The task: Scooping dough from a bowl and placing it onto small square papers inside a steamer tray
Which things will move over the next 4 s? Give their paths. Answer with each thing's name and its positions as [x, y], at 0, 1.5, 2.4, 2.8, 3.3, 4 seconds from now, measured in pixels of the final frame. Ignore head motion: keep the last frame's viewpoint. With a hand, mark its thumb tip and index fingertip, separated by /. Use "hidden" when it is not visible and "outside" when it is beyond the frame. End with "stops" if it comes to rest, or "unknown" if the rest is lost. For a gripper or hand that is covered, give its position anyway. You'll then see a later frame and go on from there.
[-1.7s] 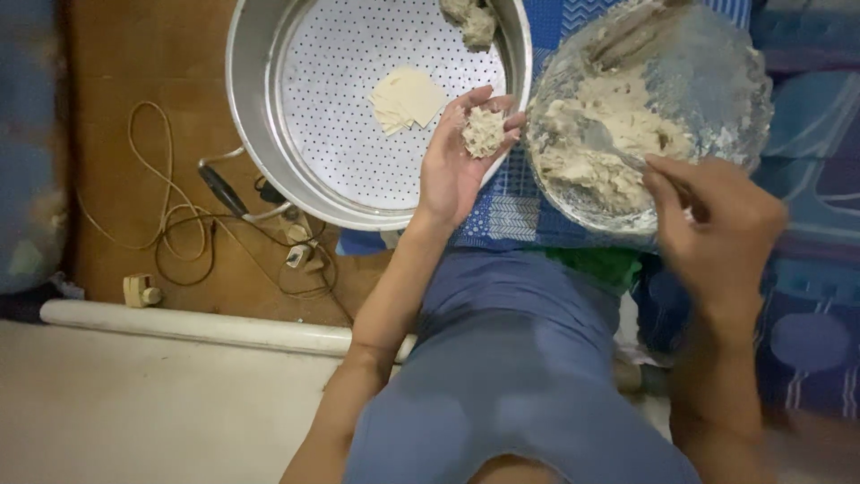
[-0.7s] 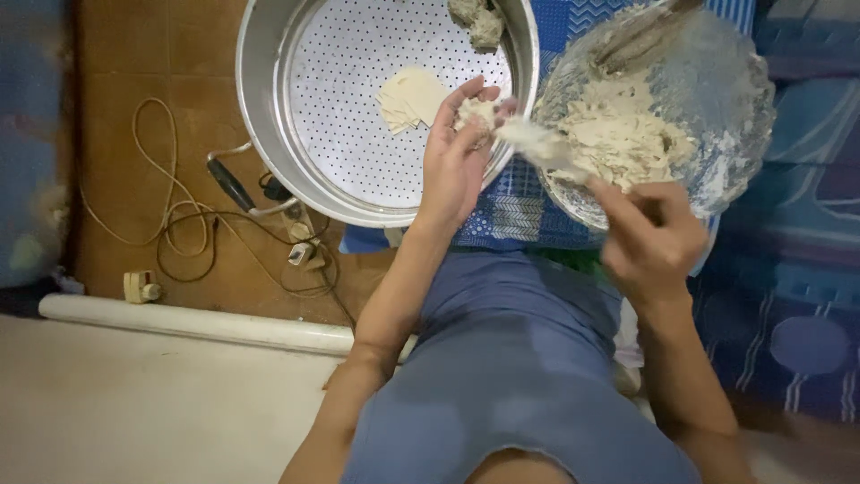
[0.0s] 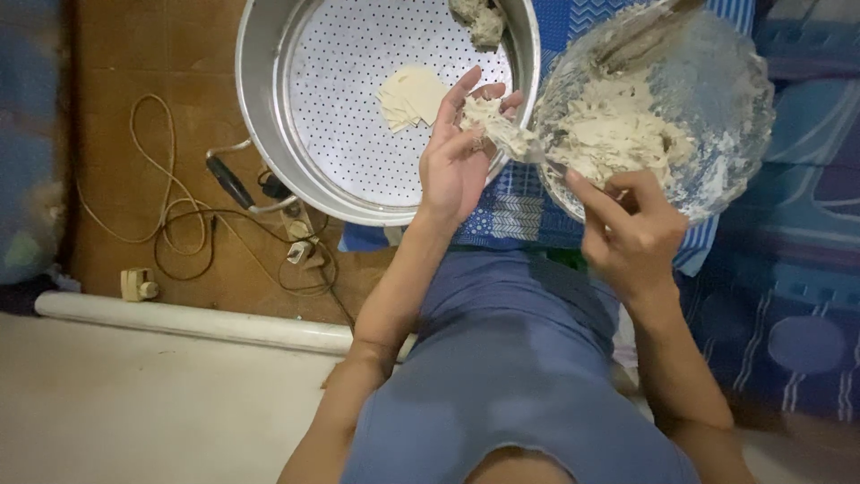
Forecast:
metal fork: [548, 161] [557, 162] [567, 178] [563, 184] [578, 182] [561, 181]
dough lump on a square wrapper: [481, 118] [485, 131] [494, 142] [500, 135] [495, 144] [482, 139]
left hand: [486, 133]/[477, 73] [466, 118]/[499, 92] [473, 137]/[499, 101] [469, 142]/[499, 103] [471, 149]/[491, 104] [445, 137]/[476, 99]
right hand: [594, 189]/[571, 175] [612, 176]/[585, 169] [613, 211]/[583, 188] [612, 215]/[580, 198] [631, 211]/[597, 195] [604, 209]/[575, 190]

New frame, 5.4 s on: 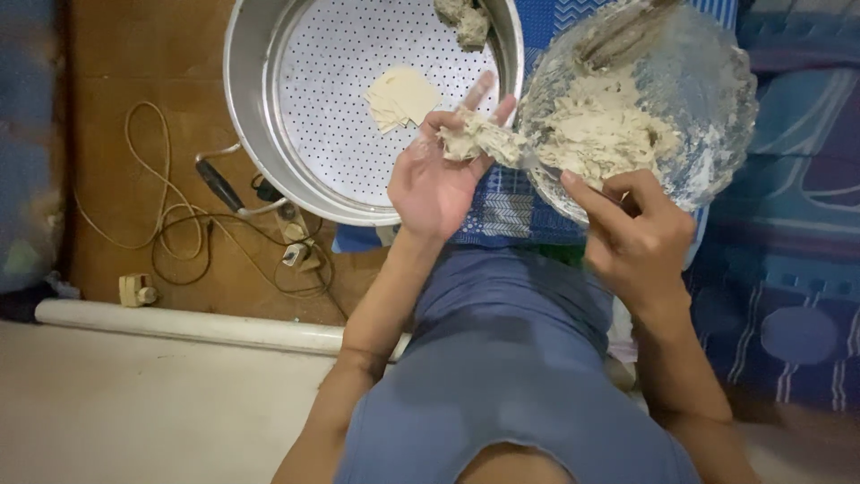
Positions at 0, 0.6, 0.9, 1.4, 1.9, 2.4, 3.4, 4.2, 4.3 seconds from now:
metal fork: [543, 167] [541, 168] [517, 178] [535, 186] [539, 168] [531, 161] [537, 156] [555, 155] [534, 177]
left hand: [428, 144]/[456, 126] [419, 119]/[460, 104] [420, 121]/[466, 105] [440, 117]/[423, 73] [443, 115]/[469, 117] [445, 112]/[471, 105] [430, 109]/[477, 114] [449, 111]/[455, 52] [444, 107]/[447, 51]
right hand: [610, 193]/[567, 177] [595, 202]/[556, 182] [572, 206]/[536, 194] [584, 209]/[556, 192] [604, 196]/[559, 179] [591, 189]/[551, 171] [585, 179]/[554, 162] [594, 183]/[578, 168] [591, 196]/[559, 181]

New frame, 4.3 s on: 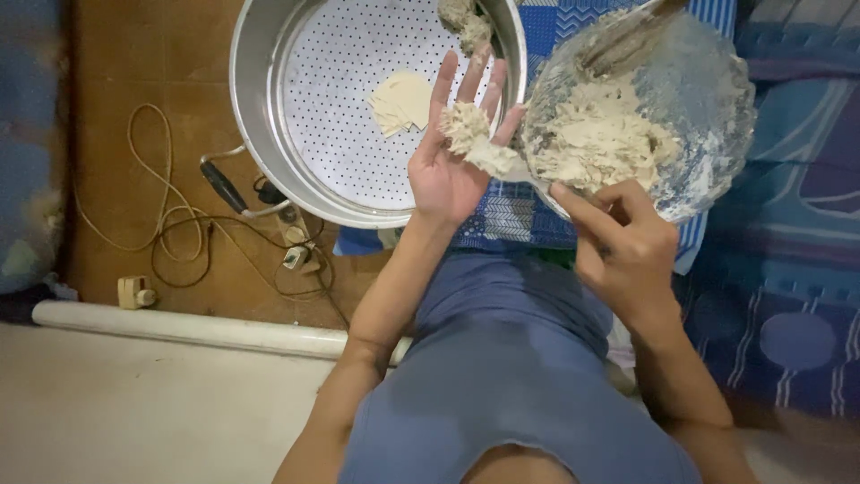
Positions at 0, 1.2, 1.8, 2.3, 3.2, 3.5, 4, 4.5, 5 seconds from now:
metal fork: [537, 181] [537, 157] [542, 153] [549, 153] [546, 150] [539, 154] [552, 153] [566, 149] [563, 154]
dough lump on a square wrapper: [465, 128] [480, 128] [483, 129] [480, 127] stops
left hand: [449, 113]/[453, 57] [448, 118]/[488, 103] [450, 119]/[489, 94] [453, 116]/[491, 95] [454, 117]/[482, 84] [441, 117]/[459, 69] [448, 115]/[482, 94] stops
right hand: [593, 201]/[562, 185] [592, 182]/[555, 163] [590, 182]/[564, 161] [592, 181]/[569, 162] [584, 178]/[560, 157] [590, 178]/[554, 158] [599, 182]/[570, 161] [597, 181]/[582, 157] [594, 183]/[583, 162]

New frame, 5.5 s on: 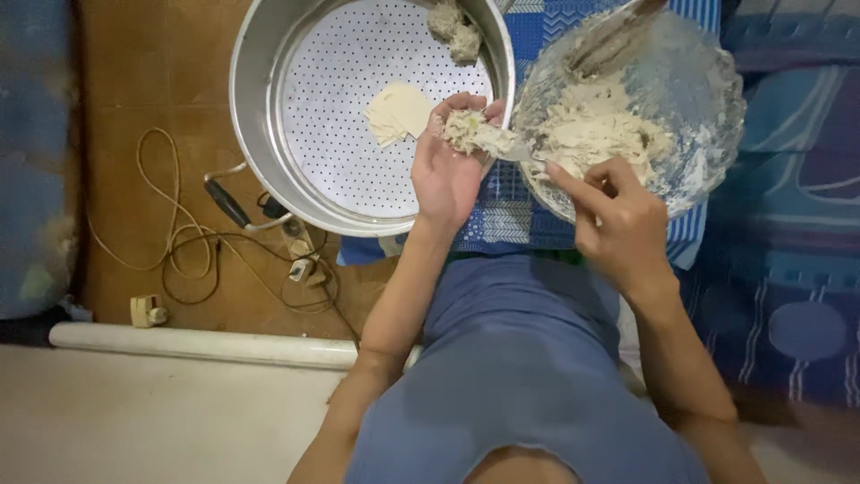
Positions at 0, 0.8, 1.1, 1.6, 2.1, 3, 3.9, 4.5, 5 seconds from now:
metal fork: [535, 160] [553, 148] [545, 148] [515, 161] [534, 156] [530, 144] [625, 145] [596, 155] [597, 150]
dough lump on a square wrapper: [464, 130] [470, 123] [457, 121] [455, 120] [460, 121] [462, 130] [458, 141] [480, 158] [480, 155]
left hand: [438, 124]/[465, 96] [448, 123]/[437, 74] [430, 121]/[452, 94] [426, 120]/[449, 100] [436, 121]/[445, 107] [433, 124]/[458, 109] [441, 134]/[408, 87] [455, 146]/[458, 99] [463, 145]/[469, 105]
right hand: [579, 186]/[549, 170] [611, 176]/[570, 155] [592, 180]/[566, 158] [563, 188]/[528, 168] [589, 186]/[550, 165] [571, 174]/[542, 157] [669, 180]/[643, 149] [619, 145]/[638, 195] [606, 147]/[612, 149]

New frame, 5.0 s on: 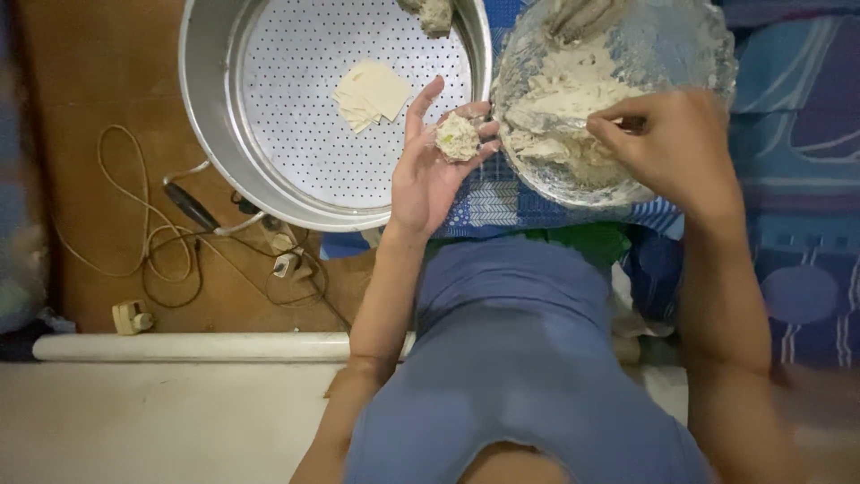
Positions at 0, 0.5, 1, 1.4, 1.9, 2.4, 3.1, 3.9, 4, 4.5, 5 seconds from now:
metal fork: [580, 124] [626, 103] [579, 86] [586, 92] [539, 141] [523, 144] [521, 147] [549, 138] [539, 141] [509, 144] [558, 127]
dough lump on a square wrapper: [457, 138] [457, 138] [459, 136] [453, 133] [446, 126] [444, 126] [443, 126] [431, 123] stops
left hand: [437, 129]/[441, 84] [435, 130]/[441, 87] [440, 129]/[442, 85] [434, 124]/[440, 83] [425, 112]/[440, 82] [446, 119]/[448, 85] [455, 124]/[456, 84] [425, 114]/[418, 71] [424, 113]/[418, 70] [420, 134]/[437, 80] [434, 122]/[425, 77]
right hand: [590, 120]/[597, 121] [636, 106]/[651, 96] [591, 74]/[598, 77] [601, 93]/[612, 88] [565, 156]/[550, 143] [554, 160]/[543, 146] [560, 160]/[543, 153] [579, 153]/[571, 149] [569, 154]/[559, 148] [541, 163]/[527, 155] [588, 152]/[579, 144]

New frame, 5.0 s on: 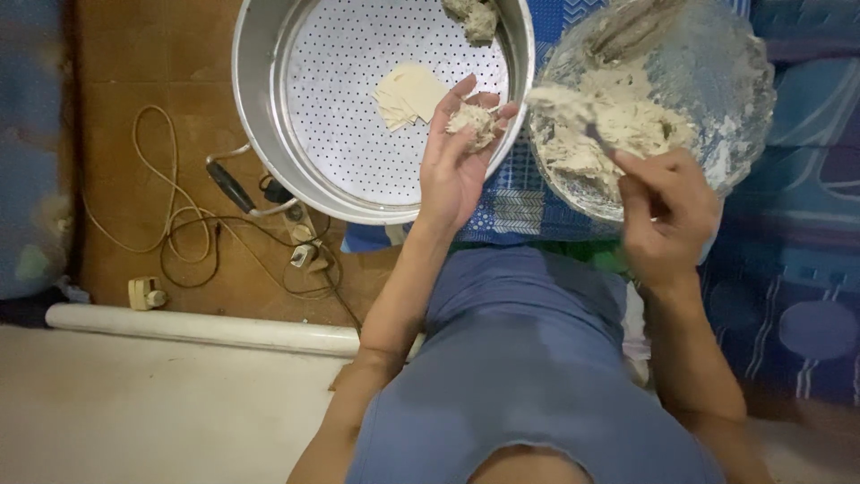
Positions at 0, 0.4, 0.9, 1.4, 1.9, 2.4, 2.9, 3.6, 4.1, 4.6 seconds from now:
metal fork: [599, 140] [556, 158] [552, 156] [593, 140] [572, 137] [581, 147] [603, 139] [599, 129] [557, 161] [542, 150]
dough lump on a square wrapper: [472, 126] [471, 128] [469, 129] [480, 130] [493, 137] [494, 149] [492, 148] [485, 150] [483, 148] [490, 146]
left hand: [477, 125]/[473, 81] [471, 133]/[471, 81] [463, 131]/[471, 83] [475, 136]/[461, 68] [473, 150]/[487, 76] [479, 116]/[516, 127] [461, 103]/[507, 133] [460, 110]/[505, 136] [460, 113]/[503, 125] [469, 128]/[508, 126]
right hand: [626, 167]/[620, 157] [590, 179]/[576, 165] [589, 178]/[569, 163] [623, 160]/[615, 151] [617, 149]/[594, 142] [631, 158]/[605, 149] [642, 155]/[628, 146] [630, 151]/[623, 137] [599, 182]/[575, 168] [584, 167]/[560, 149]

